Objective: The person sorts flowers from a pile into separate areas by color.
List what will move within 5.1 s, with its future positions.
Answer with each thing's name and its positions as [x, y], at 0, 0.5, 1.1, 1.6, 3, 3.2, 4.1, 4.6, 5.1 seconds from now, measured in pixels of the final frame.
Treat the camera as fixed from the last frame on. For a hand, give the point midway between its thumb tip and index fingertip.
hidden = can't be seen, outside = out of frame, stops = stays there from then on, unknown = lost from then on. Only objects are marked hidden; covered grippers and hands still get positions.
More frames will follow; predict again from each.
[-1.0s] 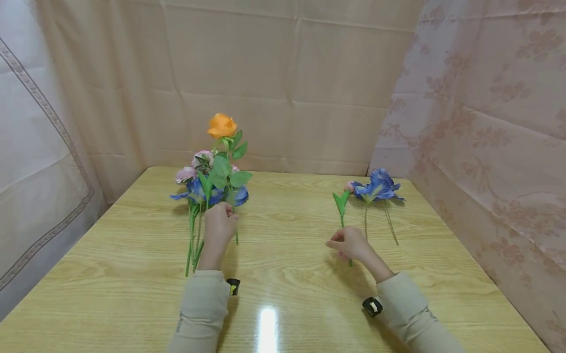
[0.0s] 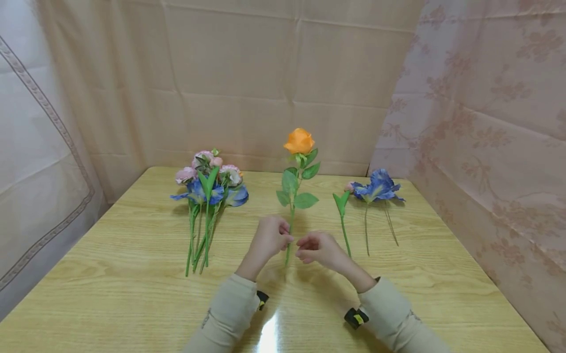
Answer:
orange rose with leaves: [294, 196] [297, 198] [303, 204] [304, 210] [307, 215] stops
left hand: [292, 238] [298, 241] [298, 238] [298, 238] [297, 242] [297, 242] [253, 207] [208, 218] [206, 233]
right hand: [299, 249] [294, 249] [304, 247] [308, 248] [311, 246] [310, 246] [311, 237] stops

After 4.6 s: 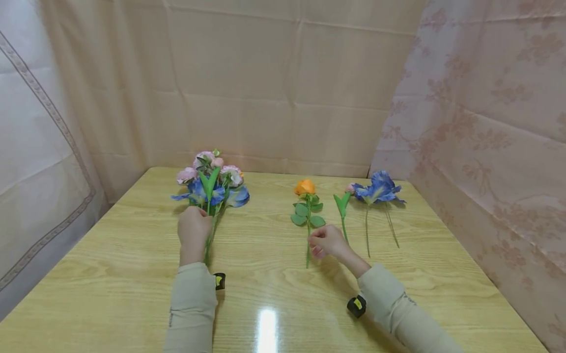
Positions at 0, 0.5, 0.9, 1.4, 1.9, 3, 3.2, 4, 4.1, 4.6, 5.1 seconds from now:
pink tulip: [210, 199] [210, 199] [210, 199] [219, 186] [270, 192] [308, 202] [314, 203] [332, 213] [332, 215] stops
left hand: [209, 218] [207, 233] [207, 233] [224, 226] [271, 230] [298, 235] stops
right hand: [309, 240] [308, 242] [309, 243] [307, 243] [294, 246] [309, 247] [315, 246] [335, 246] [336, 247] stops

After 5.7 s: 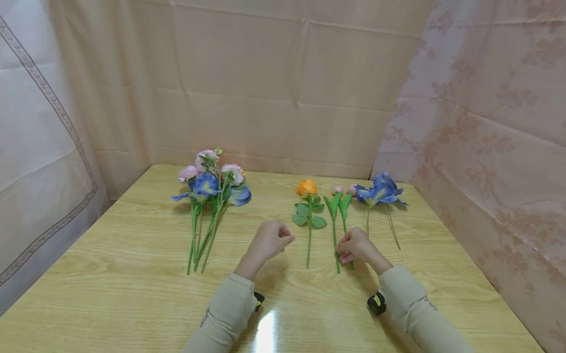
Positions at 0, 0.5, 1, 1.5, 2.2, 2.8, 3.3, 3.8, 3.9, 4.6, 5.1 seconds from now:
pink and white ranunculus stem: [222, 195] [222, 195] [222, 195] [222, 195] [222, 195] [219, 187] [239, 177] [267, 178] [270, 179] [276, 181] [280, 191]
left hand: [293, 238] [235, 219] [206, 229] [213, 229] [213, 235] [217, 227] [244, 223] [271, 229] [274, 230] [280, 230] [279, 233]

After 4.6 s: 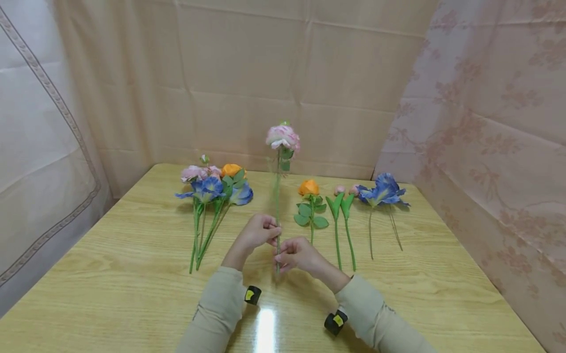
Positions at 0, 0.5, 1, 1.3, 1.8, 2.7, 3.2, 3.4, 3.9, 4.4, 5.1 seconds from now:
pink and white ranunculus stem: [279, 181] [282, 192] [275, 203] [273, 210] stops
blue iris: [205, 193] [205, 193] [205, 193] [205, 193] [205, 193] [205, 193] [205, 193] [205, 193] [205, 194] [207, 186] [264, 177]
left hand: [282, 231] [282, 233] [278, 233] [278, 234] [277, 234] [262, 219] [211, 218] [204, 224] [201, 232] [199, 229] [253, 222]

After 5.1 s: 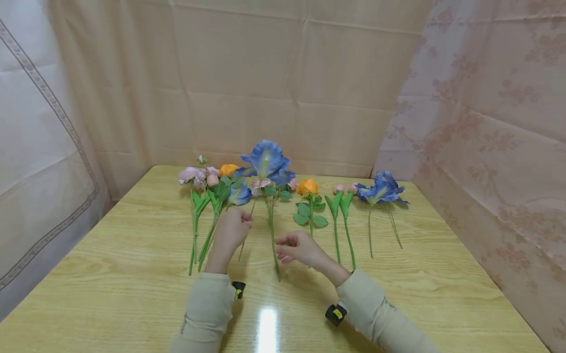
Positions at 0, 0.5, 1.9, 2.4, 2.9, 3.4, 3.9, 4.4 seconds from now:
blue iris: [262, 176] [283, 176] [376, 162] [380, 184] [375, 194] stops
left hand: [252, 222] [278, 227] [282, 222] [282, 224] [283, 226] [283, 226] [261, 215] [212, 214]
right hand: [277, 247] [274, 249] [365, 222] [375, 233] [374, 242] [375, 232] [357, 223] [349, 223]

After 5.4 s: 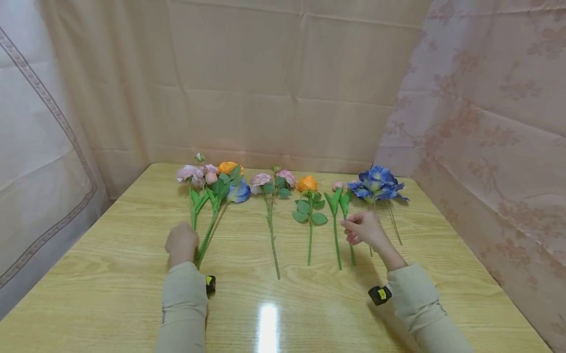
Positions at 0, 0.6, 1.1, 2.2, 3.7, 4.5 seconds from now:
pink ranunculus stem: [190, 182] [187, 182] [170, 170] [213, 154] [272, 185] [276, 198]
left hand: [193, 239] [188, 241] [186, 232] [251, 218] [284, 235] [284, 245]
right hand: [343, 224] [342, 226] [340, 228] [297, 243] [280, 245] [284, 248]

